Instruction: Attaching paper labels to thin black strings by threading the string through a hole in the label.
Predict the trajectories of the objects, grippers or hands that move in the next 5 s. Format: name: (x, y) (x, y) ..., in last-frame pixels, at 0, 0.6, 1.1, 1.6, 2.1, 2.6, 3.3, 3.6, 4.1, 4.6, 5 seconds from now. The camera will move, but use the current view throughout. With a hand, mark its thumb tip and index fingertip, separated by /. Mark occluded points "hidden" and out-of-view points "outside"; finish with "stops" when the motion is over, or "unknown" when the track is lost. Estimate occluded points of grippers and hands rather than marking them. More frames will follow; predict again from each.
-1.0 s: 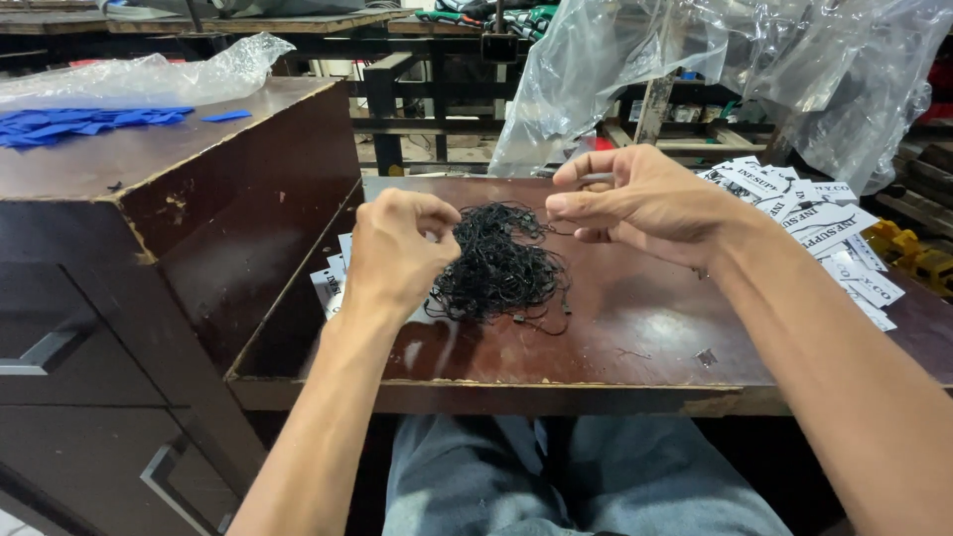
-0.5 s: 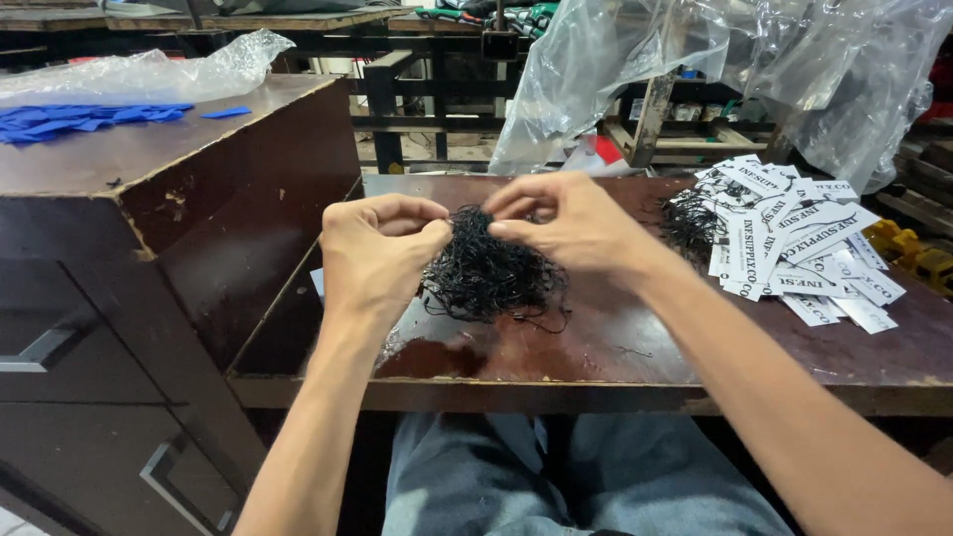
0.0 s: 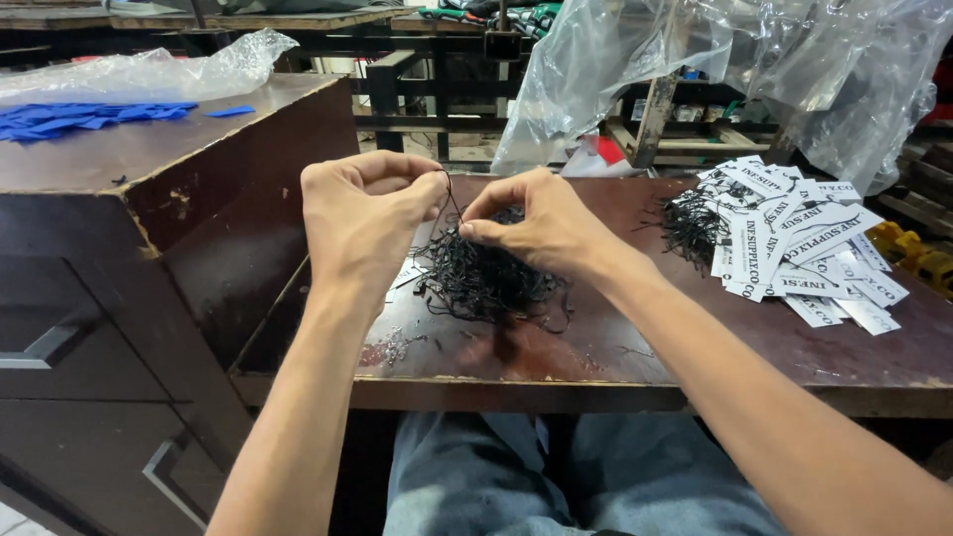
thin black string: (451, 199) (419, 204) (423, 217) (411, 215) (411, 208) (416, 209) (378, 215) (341, 199) (319, 231) (328, 262) (330, 266)
left hand: (438, 186)/(444, 169) (411, 175)/(410, 170) (419, 198)/(415, 192) (406, 188)/(402, 185) (406, 180)/(403, 176) (408, 176)/(411, 173) (349, 165)/(345, 158) (317, 135)/(318, 139) (331, 174)/(326, 181) (357, 198)/(351, 204) (356, 213)/(355, 218)
right hand: (463, 232)/(455, 225) (468, 239)/(461, 232) (468, 220)/(461, 211) (487, 222)/(485, 216) (444, 245)/(441, 228) (445, 267)/(436, 248) (431, 295)/(441, 304) (421, 316)/(428, 314) (375, 287)/(384, 276) (394, 295)/(412, 279) (402, 296)/(409, 280)

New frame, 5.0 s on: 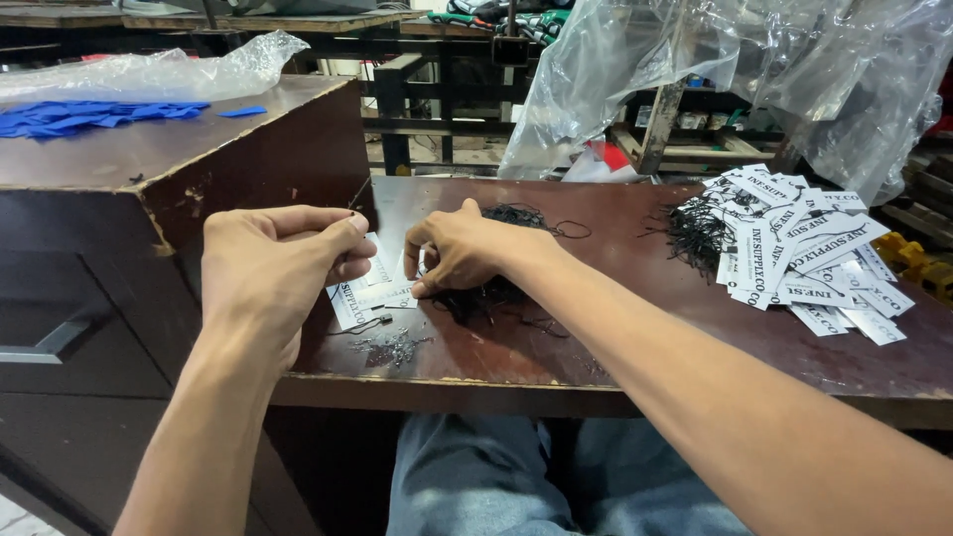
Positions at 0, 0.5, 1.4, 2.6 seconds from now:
thin black string: (343, 268) (368, 316) (377, 307) (448, 296)
white printed paper label: (402, 283) (404, 282) (470, 194) (536, 235)
left hand: (370, 216)/(368, 221) (386, 299)/(390, 279) (407, 246)/(412, 231) (484, 267)/(480, 251)
right hand: (410, 298)/(417, 282) (397, 302)/(406, 276) (456, 203)/(471, 202) (511, 243)/(521, 228)

